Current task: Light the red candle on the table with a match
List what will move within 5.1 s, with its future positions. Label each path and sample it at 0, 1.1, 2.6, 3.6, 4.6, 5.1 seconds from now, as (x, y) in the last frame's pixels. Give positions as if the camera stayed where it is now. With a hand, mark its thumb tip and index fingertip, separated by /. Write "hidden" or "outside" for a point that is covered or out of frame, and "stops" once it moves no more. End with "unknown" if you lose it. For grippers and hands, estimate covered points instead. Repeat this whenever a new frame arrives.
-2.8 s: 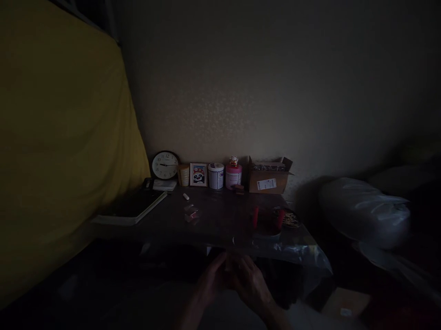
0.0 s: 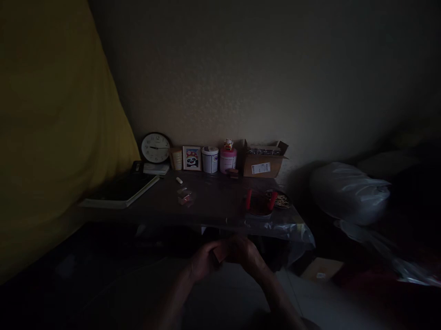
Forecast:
small brown matchbox: (220, 253) (218, 248) (223, 244) (221, 238) (220, 242) (219, 244)
left hand: (221, 242)/(226, 245) (217, 240)/(224, 234) (218, 236)/(221, 228) (216, 232)/(222, 226) (218, 232)/(223, 237) (217, 234)/(222, 233)
right hand: (230, 245)/(229, 248) (236, 241)/(230, 239) (237, 235)/(238, 237) (222, 249)/(223, 229) (223, 249)/(222, 235) (229, 240)/(227, 233)

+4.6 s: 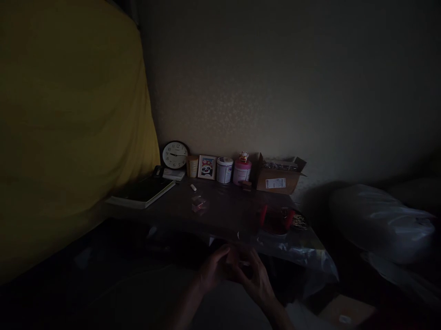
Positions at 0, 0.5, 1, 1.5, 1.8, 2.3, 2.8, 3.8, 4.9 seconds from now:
small brown matchbox: (232, 258) (230, 260) (236, 258) (238, 259) (238, 259) (239, 258) (237, 256) (241, 254) (242, 248)
left hand: (230, 247)/(236, 253) (228, 248)/(234, 248) (234, 256)/(238, 250) (236, 258)/(239, 253) (237, 258)/(239, 254) (237, 258)/(239, 253) (234, 253)/(237, 249) (238, 250)/(241, 247) (240, 245)/(243, 242)
right hand: (234, 266)/(234, 250) (241, 257)/(239, 248) (240, 259)/(237, 253) (241, 259)/(239, 254) (242, 259)/(239, 253) (242, 259)/(239, 254) (256, 249)/(252, 247) (250, 251)/(246, 249) (259, 249)/(254, 247)

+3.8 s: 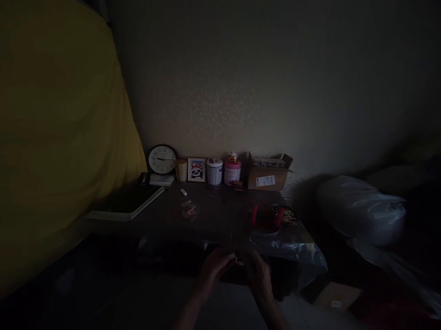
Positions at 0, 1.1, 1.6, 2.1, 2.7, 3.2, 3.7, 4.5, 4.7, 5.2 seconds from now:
small brown matchbox: (233, 258) (233, 252) (232, 248) (220, 253) (206, 258) stops
wooden matchstick: (240, 263) (245, 260) (248, 262) (262, 244) (275, 227) (272, 216) (267, 207) (261, 206) stops
left hand: (230, 255)/(233, 251) (232, 250)/(234, 246) (234, 246)/(234, 243) (217, 252)/(220, 249) (202, 260)/(204, 255) (202, 258)/(204, 256) stops
right hand: (242, 254)/(238, 252) (251, 251)/(245, 249) (257, 253)/(250, 247) unknown

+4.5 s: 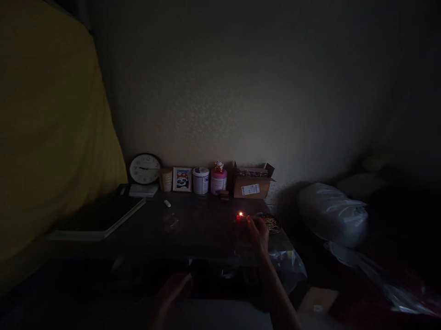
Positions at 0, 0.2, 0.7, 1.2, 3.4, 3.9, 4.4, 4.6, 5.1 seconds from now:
small brown matchbox: (187, 280) (187, 279) (187, 278) (187, 279) hidden hidden (199, 284) (200, 283) (198, 287)
wooden matchstick: (244, 216) (243, 216) (242, 216) (243, 217) (282, 230) (280, 229) hidden hidden hidden
right hand: (249, 217)/(248, 219) (248, 217)/(247, 218) (247, 218)/(246, 219) (249, 219)/(248, 219) (286, 235)/(284, 235) (282, 236)/(280, 234) (206, 276)/(205, 278) (200, 286)/(202, 279) (196, 295)/(197, 291)

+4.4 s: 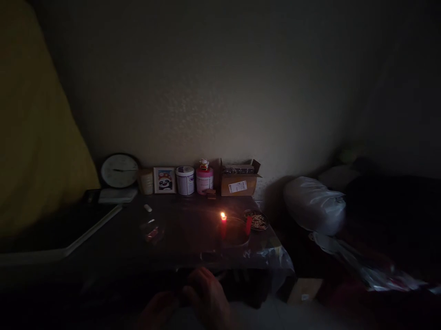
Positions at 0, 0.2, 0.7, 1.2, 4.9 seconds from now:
small brown matchbox: (181, 299) (183, 297) (181, 301) (180, 302) (188, 292)
right hand: (189, 289)/(188, 292) (183, 301)/(185, 292) (178, 311)/(180, 306) (178, 310)/(178, 307) (187, 306)/(183, 299)

